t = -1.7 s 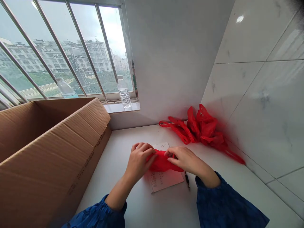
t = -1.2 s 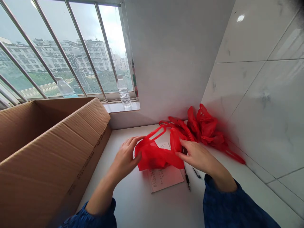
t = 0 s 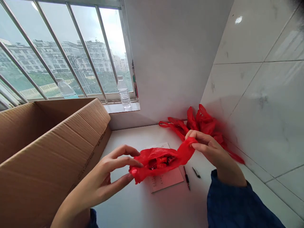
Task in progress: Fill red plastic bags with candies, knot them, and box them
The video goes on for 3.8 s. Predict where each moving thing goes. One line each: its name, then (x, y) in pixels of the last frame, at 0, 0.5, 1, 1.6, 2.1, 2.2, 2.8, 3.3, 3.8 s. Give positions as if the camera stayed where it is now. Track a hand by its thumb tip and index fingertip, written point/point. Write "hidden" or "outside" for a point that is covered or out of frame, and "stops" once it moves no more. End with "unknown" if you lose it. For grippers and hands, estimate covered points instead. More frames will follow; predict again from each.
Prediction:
red plastic bag of candies: (161, 162) (162, 164) (153, 164) (159, 165) (156, 166) (157, 168) (154, 166) (157, 164) (155, 158)
left hand: (134, 174)/(143, 173) (131, 183)/(139, 191) (143, 143)/(150, 141) (151, 157)/(148, 136) (155, 151)/(156, 156) (158, 154)/(157, 162) (149, 146)/(153, 143) (150, 145)/(152, 146) (140, 141)/(141, 138)
right hand: (191, 144)/(194, 148) (196, 158)/(191, 154) (153, 167)/(155, 141) (168, 151)/(166, 135) (153, 156)/(153, 143) (153, 154)/(152, 144) (158, 152)/(155, 154) (163, 148)/(172, 152) (177, 145)/(185, 153)

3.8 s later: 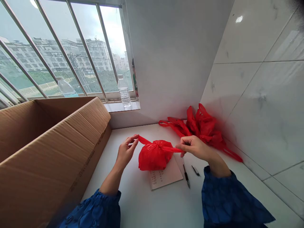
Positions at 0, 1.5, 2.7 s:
red plastic bag of candies: (155, 156) (155, 165) (153, 161)
left hand: (140, 140)/(141, 137) (154, 157)/(152, 147) (149, 143)/(146, 142)
right hand: (176, 144)/(184, 151) (156, 152)/(154, 145) (165, 174)/(155, 165)

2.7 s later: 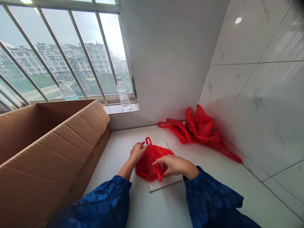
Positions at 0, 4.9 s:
right hand: (163, 175)/(153, 166) (152, 157)/(150, 150)

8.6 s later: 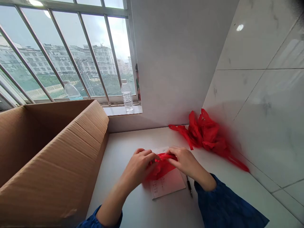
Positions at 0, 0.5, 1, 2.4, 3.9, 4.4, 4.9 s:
red plastic bag of candies: (161, 167) (161, 164) (158, 163) (162, 187) (160, 165) (162, 168) (166, 174)
left hand: (156, 161)/(157, 161) (152, 155)/(155, 156) (136, 147)/(136, 152) (156, 193)/(148, 192) (141, 150)/(130, 131) (152, 146)/(154, 150) (163, 160)/(163, 163)
right hand: (171, 157)/(168, 157) (174, 147)/(178, 151) (176, 148)/(176, 139) (188, 177)/(189, 176) (181, 150)/(180, 136) (173, 142)/(169, 148) unknown

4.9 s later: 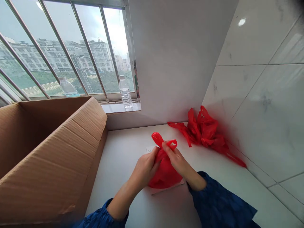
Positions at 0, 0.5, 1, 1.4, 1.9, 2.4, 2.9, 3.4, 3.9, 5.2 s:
red plastic bag of candies: (164, 171) (158, 170) (158, 171) (156, 165) (158, 169) (158, 163) (158, 166) stops
left hand: (162, 157)/(161, 160) (153, 150)/(155, 143) (150, 146)/(152, 149) (141, 141)/(142, 140) (151, 177)/(149, 159) (154, 157)/(151, 142) (155, 155)/(154, 146) (156, 157)/(154, 147) (155, 158)/(154, 148) (155, 158)/(155, 151)

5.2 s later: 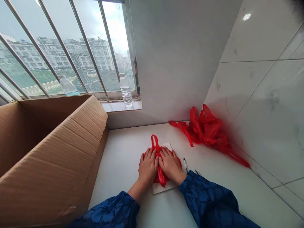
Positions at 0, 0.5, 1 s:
right hand: (160, 157)/(159, 151) (160, 158)/(159, 151) (165, 180)/(160, 154)

